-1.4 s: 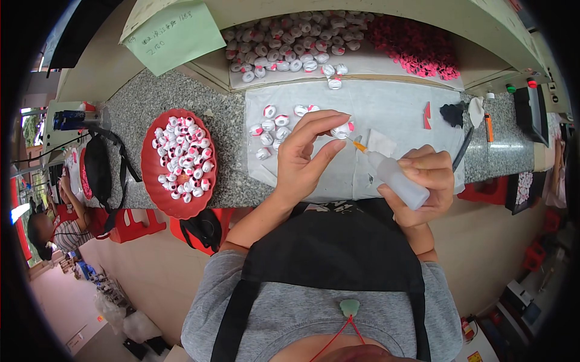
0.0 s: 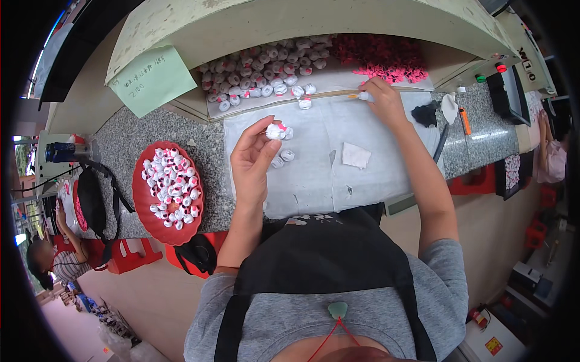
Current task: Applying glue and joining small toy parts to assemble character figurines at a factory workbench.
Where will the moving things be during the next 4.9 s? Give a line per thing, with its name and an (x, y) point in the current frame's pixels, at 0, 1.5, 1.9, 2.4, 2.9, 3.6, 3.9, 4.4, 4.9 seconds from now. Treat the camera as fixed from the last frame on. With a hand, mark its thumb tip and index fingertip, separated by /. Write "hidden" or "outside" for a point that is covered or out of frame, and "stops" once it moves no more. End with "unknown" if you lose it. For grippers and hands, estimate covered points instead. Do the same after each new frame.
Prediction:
translucent glue bottle with orange needle tip: (365, 96) (351, 158) (354, 160) (354, 163) (367, 145) (386, 142) (386, 150) (373, 184) (366, 192)
white toy cat head with pink bow: (276, 131) (318, 162) (320, 160) (321, 165) (273, 122) (264, 129) (260, 132) stops
white toy cat head with pink bow: (305, 102) (305, 102) (305, 102) (305, 102) (305, 102) (310, 109) (309, 134) (299, 150) (300, 150)
left hand: (280, 142)/(270, 117) (314, 170)/(317, 153) (317, 169)/(320, 149) (321, 174)/(322, 154) (281, 130)/(278, 119) (307, 117)/(311, 106) (313, 141)/(314, 123) (304, 163)/(299, 135) unknown
right hand: (368, 96)/(364, 87) (322, 171)/(324, 151) (326, 170)/(325, 149) (330, 173)/(328, 154) (367, 132)/(349, 115) (397, 141)/(381, 118) (383, 161)/(386, 135) (355, 198)/(385, 175) (347, 203)/(375, 185)

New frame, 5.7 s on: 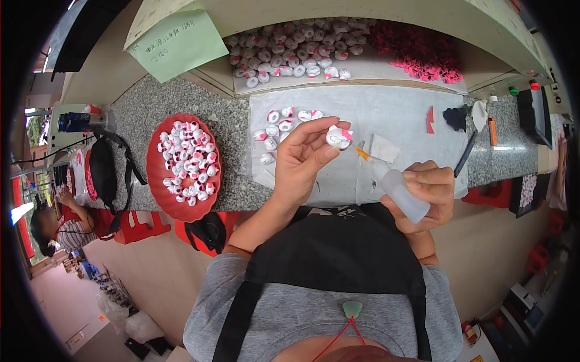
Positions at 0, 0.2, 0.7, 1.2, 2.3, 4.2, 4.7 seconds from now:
translucent glue bottle with orange needle tip: (401, 192) (398, 192) (396, 192) (393, 194) (399, 86) (384, 156) (386, 159)
white toy cat head with pink bow: (339, 138) (341, 138) (342, 140) (343, 139) (288, 117) (357, 152) (358, 157)
left hand: (335, 151)/(332, 118) (339, 152)/(335, 119) (343, 156)/(339, 124) (342, 154)/(342, 126) (286, 129)/(275, 102) (347, 164)/(352, 142) (349, 166)/(354, 147)
right hand: (378, 197)/(410, 184) (375, 199)/(408, 186) (372, 198)/(406, 184) (372, 199)/(402, 188) (400, 89)/(400, 79) (356, 161)/(358, 138) (358, 165)/(358, 144)

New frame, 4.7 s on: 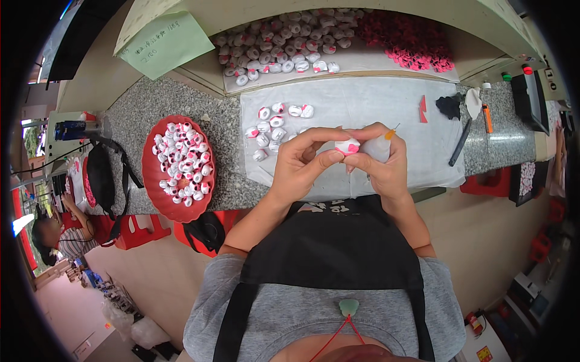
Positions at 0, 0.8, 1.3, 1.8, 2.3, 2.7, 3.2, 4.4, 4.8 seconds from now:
translucent glue bottle with orange needle tip: (377, 148) (378, 146) (378, 139) (401, 134) (414, 137) (416, 165) (390, 186) (391, 187) (386, 186)
white toy cat head with pink bow: (347, 147) (348, 143) (342, 121) (323, 118) (301, 114) (280, 111) stops
white toy cat head with pink bow: (333, 67) (333, 67) (333, 67) (335, 68) (343, 91) (332, 123) (329, 129) (332, 134) (332, 137)
small pink and black toy part: (353, 149) (355, 143) (347, 123) hidden hidden hidden hidden hidden hidden
left hand: (339, 157)/(344, 137) (343, 154)/(345, 134) (340, 127)/(341, 115) (331, 92)/(333, 81) (338, 100)/(333, 94) (326, 133)/(322, 106) (330, 145)/(321, 115) (334, 149)/(325, 119) (336, 153)/(331, 126)
right hand: (349, 155)/(348, 134) (353, 153)/(349, 134) (361, 138)/(359, 120) (392, 139)/(397, 118) (411, 147)/(418, 126) (396, 172)/(431, 153) (367, 194)/(402, 180) stops

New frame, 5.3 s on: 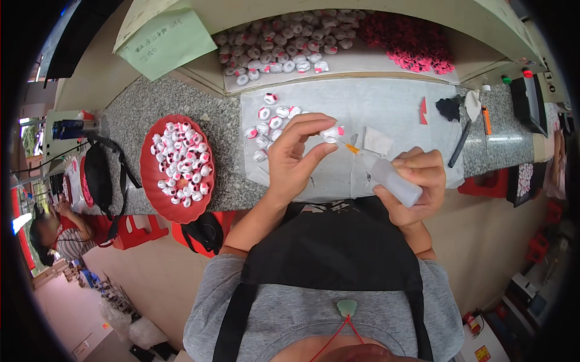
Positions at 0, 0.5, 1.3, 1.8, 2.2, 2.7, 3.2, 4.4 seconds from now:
translucent glue bottle with orange needle tip: (391, 178) (390, 56) (399, 107) (392, 140) (384, 141) (373, 148) (377, 149) (401, 135)
white toy cat head with pink bow: (333, 133) (305, 117) (328, 115) (332, 127) (340, 135) (340, 144) (344, 147) (315, 133)
small pink and black toy part: hidden hidden (373, 103) (350, 142) (341, 141) (345, 147) (349, 149) hidden
left hand: (333, 150)/(329, 124) (306, 132)/(295, 104) (328, 130)/(320, 104) (331, 141)/(325, 117) (335, 149)/(334, 126) (333, 156)/(336, 134) (337, 156)/(341, 137) (318, 72)/(317, 61)
right hand: (374, 185)/(406, 172) (384, 59)/(389, 49) (376, 108)/(371, 95) (361, 145)/(366, 138) (353, 145)/(359, 138) (341, 159)/(345, 134) (345, 157)/(348, 137) (382, 137)/(391, 108)

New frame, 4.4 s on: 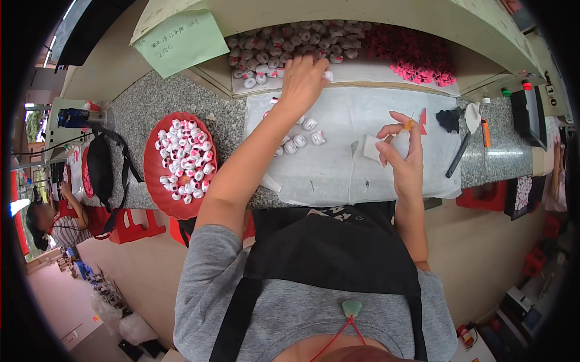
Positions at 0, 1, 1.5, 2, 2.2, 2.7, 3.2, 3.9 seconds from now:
translucent glue bottle with orange needle tip: (401, 143) (404, 181) (396, 184) (395, 184) (395, 184) (393, 183) (398, 178) (413, 158)
white toy cat head with pink bow: (327, 77) (333, 127) (337, 131) (337, 133) (337, 133) (339, 136) (339, 134) (326, 123)
left hand: (325, 79)/(324, 68) (334, 145)/(327, 115) (337, 147)/(329, 118) unknown
right hand: (382, 145)/(393, 117) (379, 191)/(417, 171) (369, 195)/(406, 175) unknown

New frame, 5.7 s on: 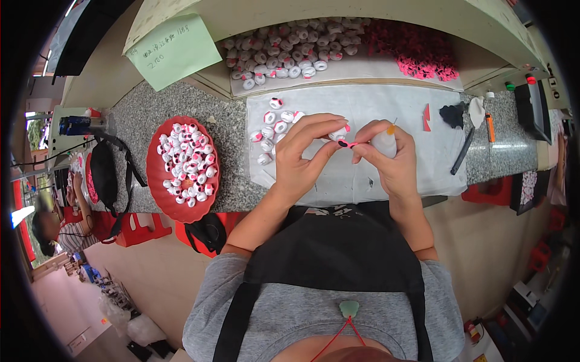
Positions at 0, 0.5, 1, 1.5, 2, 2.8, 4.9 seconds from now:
translucent glue bottle with orange needle tip: (384, 145) (380, 147) (378, 152) (380, 152) (380, 152) (380, 159) (391, 188)
white toy cat head with pink bow: (338, 132) (344, 140) (349, 150) (349, 144) (351, 148) (351, 155) hidden
white toy cat head with pink bow: (308, 71) (308, 71) (308, 71) (308, 71) (308, 71) (308, 71) (330, 134)
small pink and black toy part: (346, 144) (349, 141) (354, 152) (355, 147) (357, 149) (357, 157) hidden
left hand: (339, 144)/(341, 123) (341, 152)/(340, 129) (342, 159)/(345, 140) (341, 157)/(345, 133) (345, 159)/(347, 138) (345, 164)/(347, 145) (327, 146)/(321, 114)
right hand: (357, 148)/(361, 142) (352, 150)/(361, 132) (348, 161)/(352, 141) (352, 156)/(350, 135) (356, 157)/(352, 136) (355, 166)/(354, 146) (367, 197)/(401, 181)

